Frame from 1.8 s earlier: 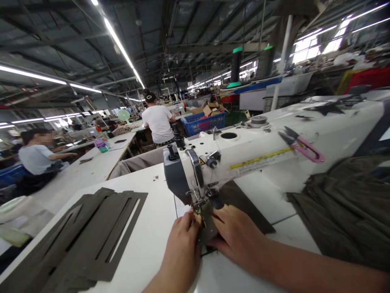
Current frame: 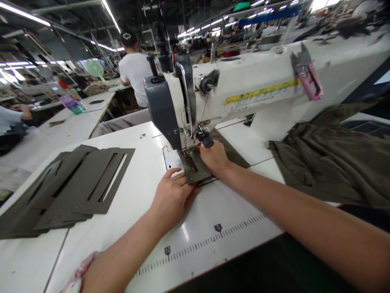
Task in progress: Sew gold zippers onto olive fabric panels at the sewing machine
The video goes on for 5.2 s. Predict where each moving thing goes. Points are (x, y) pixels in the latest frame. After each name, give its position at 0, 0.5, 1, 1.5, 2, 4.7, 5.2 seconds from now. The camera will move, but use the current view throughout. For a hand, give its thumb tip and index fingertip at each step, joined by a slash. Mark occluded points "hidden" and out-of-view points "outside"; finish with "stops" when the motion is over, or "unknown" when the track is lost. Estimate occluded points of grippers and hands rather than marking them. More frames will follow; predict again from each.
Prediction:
olive fabric panel with gold zipper: (210, 160) (215, 154) (214, 156) (212, 150) (215, 143) hidden (233, 167)
left hand: (199, 187)/(196, 192) (193, 191)/(196, 181) (192, 184)/(196, 185) (186, 170)/(190, 175) (183, 168)/(188, 166) unknown

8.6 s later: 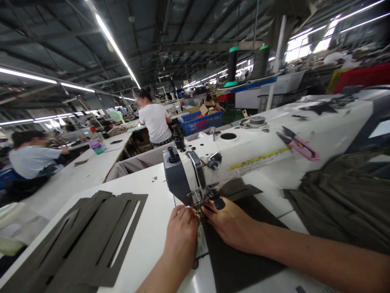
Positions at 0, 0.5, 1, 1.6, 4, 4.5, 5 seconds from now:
olive fabric panel with gold zipper: (245, 213) (242, 210) (243, 211) (245, 210) (228, 226) (237, 234) (245, 248)
left hand: (197, 217)/(200, 222) (196, 217)/(201, 221) (196, 216)/(199, 221) (193, 218)/(200, 223) (200, 227)/(201, 226) (207, 254)/(209, 260) (203, 253)/(214, 238)

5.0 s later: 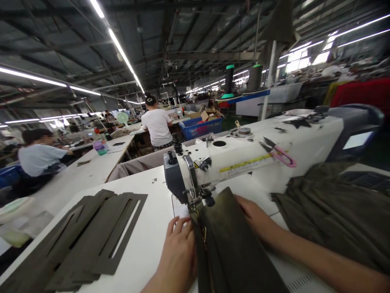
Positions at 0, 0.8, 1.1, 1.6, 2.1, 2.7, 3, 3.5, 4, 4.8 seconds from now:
olive fabric panel with gold zipper: (232, 243) (233, 249) (231, 259) (237, 267) (229, 260) (226, 251) (229, 243) (228, 233) (223, 220) (212, 218)
left hand: (195, 246)/(205, 234) (193, 246)/(202, 232) (189, 244)/(194, 224) (191, 237)/(203, 226) (191, 237)/(202, 224) (198, 252)/(208, 241) (199, 253)/(208, 243) (198, 245)/(206, 239) (193, 230)/(201, 223) (199, 237)/(197, 223)

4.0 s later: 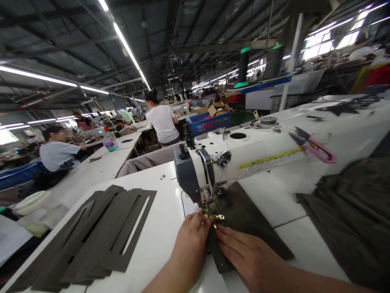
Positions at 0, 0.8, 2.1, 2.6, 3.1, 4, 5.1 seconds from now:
olive fabric panel with gold zipper: (241, 221) (227, 218) (228, 228) (231, 238) (235, 211) (233, 210) (232, 204)
left hand: (207, 230)/(215, 223) (212, 238)/(209, 222) (216, 232)/(216, 226) (205, 247)/(218, 226) (211, 233)/(207, 234) (210, 236)/(218, 236) (205, 229)/(210, 229)
right hand: (233, 253)/(213, 244) (213, 213)/(218, 214) unknown

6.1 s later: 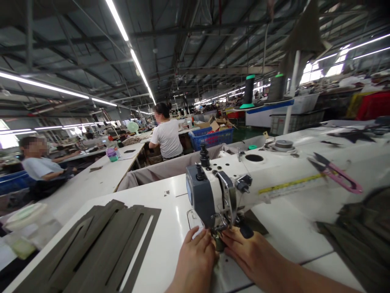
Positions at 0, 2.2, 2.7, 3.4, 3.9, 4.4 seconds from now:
olive fabric panel with gold zipper: (249, 228) (248, 242) (260, 256) (278, 276) (277, 270) (264, 265)
left hand: (218, 245)/(217, 245) outside unknown

